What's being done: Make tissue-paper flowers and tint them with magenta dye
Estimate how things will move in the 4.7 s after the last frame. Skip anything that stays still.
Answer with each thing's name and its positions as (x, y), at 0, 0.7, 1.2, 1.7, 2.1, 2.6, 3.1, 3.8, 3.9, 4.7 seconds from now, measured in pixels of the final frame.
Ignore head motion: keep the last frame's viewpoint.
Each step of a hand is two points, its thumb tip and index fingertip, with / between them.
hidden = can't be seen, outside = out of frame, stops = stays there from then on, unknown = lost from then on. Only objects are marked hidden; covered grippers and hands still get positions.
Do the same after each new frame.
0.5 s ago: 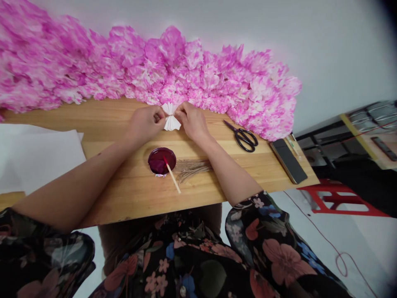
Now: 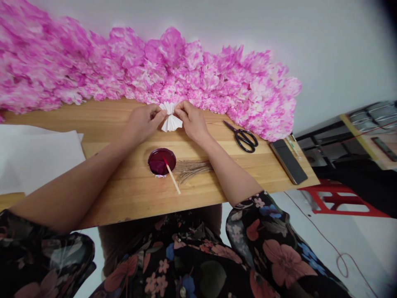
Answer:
left hand: (166, 114)/(161, 122) (165, 119)/(165, 123) (169, 120)/(169, 126) (169, 122)/(169, 127) (173, 124)/(172, 126) (171, 121)/(169, 125) (176, 118)/(170, 128) (171, 118)/(168, 126) (171, 120)/(168, 127) (175, 119)/(169, 127)
right hand: (173, 108)/(175, 114) (170, 96)/(173, 109) (168, 103)/(175, 115) (171, 100)/(177, 113) (172, 102)/(176, 113) (173, 100)/(174, 110) (172, 102)/(172, 110) (172, 99)/(174, 110) (171, 100)/(173, 110) (168, 104)/(170, 111)

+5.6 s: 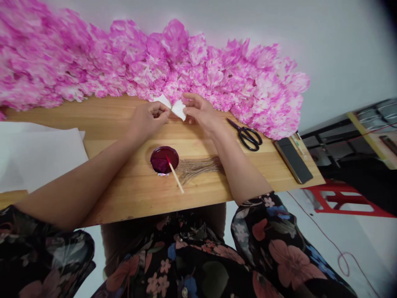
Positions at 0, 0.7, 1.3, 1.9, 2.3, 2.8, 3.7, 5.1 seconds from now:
pleated white tissue paper tied with twine: (172, 108) (174, 114) (176, 115) (173, 110) (169, 109) (169, 108) (169, 103) (174, 116)
left hand: (170, 114)/(168, 117) (173, 121)/(172, 125) (173, 123)/(171, 127) (170, 110)/(169, 117) (169, 110)/(165, 113) (167, 112)/(165, 116) (172, 111)/(167, 116) (169, 118)/(170, 120)
right hand: (179, 106)/(179, 97) (169, 104)/(175, 108) (173, 100)/(177, 107) (173, 99)/(177, 105) (167, 103)/(174, 108) (169, 99)/(176, 108) (166, 104)/(173, 109) (172, 98)/(178, 114)

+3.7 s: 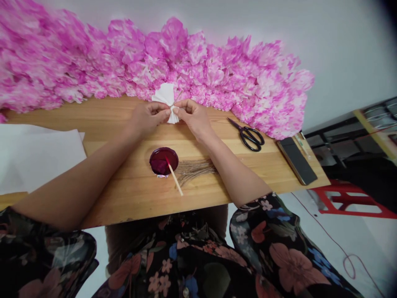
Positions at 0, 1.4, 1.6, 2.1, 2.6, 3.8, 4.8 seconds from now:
pleated white tissue paper tied with twine: (168, 103) (174, 116) (175, 120) (174, 116) (174, 113) (173, 112) (170, 121)
left hand: (172, 111)/(167, 116) (168, 118)/(170, 120) (170, 120)/(169, 126) (170, 120)/(170, 125) (169, 119)/(168, 122) (177, 109)/(171, 117) (175, 112)/(170, 112)
right hand: (165, 104)/(173, 109) (171, 98)/(177, 114) (169, 104)/(176, 114) (174, 106)/(178, 111) (169, 101)/(177, 109) (166, 101)/(176, 109) (165, 106)/(171, 112)

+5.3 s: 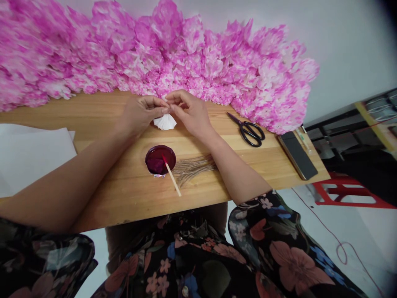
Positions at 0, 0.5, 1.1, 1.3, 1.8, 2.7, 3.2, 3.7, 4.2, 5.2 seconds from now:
left hand: (171, 110)/(165, 108) (171, 105)/(164, 107) (170, 107)/(159, 105) (170, 109)/(161, 104) (173, 111)/(162, 105) (169, 114)/(167, 112) (170, 114)/(168, 110) (164, 113)/(164, 114) (163, 115)/(162, 116) (166, 111)/(164, 116)
right hand: (165, 103)/(163, 100) (165, 106)/(165, 101) (163, 109)/(159, 112) (163, 107)/(161, 106) (163, 111)/(164, 106) (162, 111)/(166, 105) (163, 112)/(166, 104) (163, 112)/(161, 106) (166, 114)/(166, 117) (164, 114)/(169, 117)

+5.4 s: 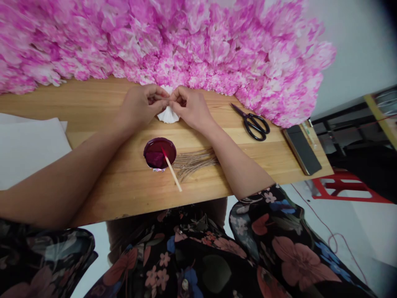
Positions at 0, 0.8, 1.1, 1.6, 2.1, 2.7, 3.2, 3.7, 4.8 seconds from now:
right hand: (165, 102)/(169, 105) (164, 92)/(169, 99) (164, 96)/(169, 100) (164, 100)/(167, 105) (164, 99)/(167, 103) (166, 99)/(168, 101) (168, 100)/(167, 109) (166, 96)/(172, 107) (171, 97)/(171, 99)

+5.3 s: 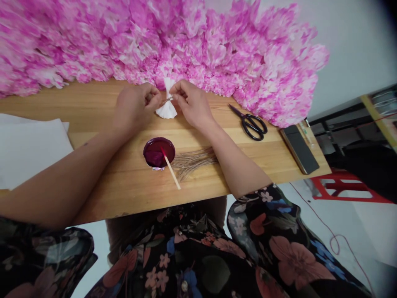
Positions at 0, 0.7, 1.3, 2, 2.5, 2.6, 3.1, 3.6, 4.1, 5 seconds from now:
pleated white tissue paper tied with twine: (167, 100) (169, 101) (170, 101) (172, 101) (170, 93) (170, 92) (166, 92) (165, 89) (164, 89) (154, 81)
left hand: (164, 98)/(159, 101) (167, 104)/(165, 109) (168, 106)/(167, 112) (168, 109)/(166, 115) (167, 98)/(163, 102) (164, 98)/(161, 103) (165, 99)/(163, 107) (164, 89)/(160, 101) (167, 92)/(160, 103) (160, 87)/(156, 97)
right hand: (176, 97)/(172, 96) (165, 91)/(168, 93) (162, 93)/(168, 97) (169, 87)/(173, 97) (168, 94)/(171, 92) (167, 94)/(171, 93) (164, 96)/(168, 95) (164, 96)/(171, 96) (161, 94)/(170, 97) (245, 129)/(240, 118)

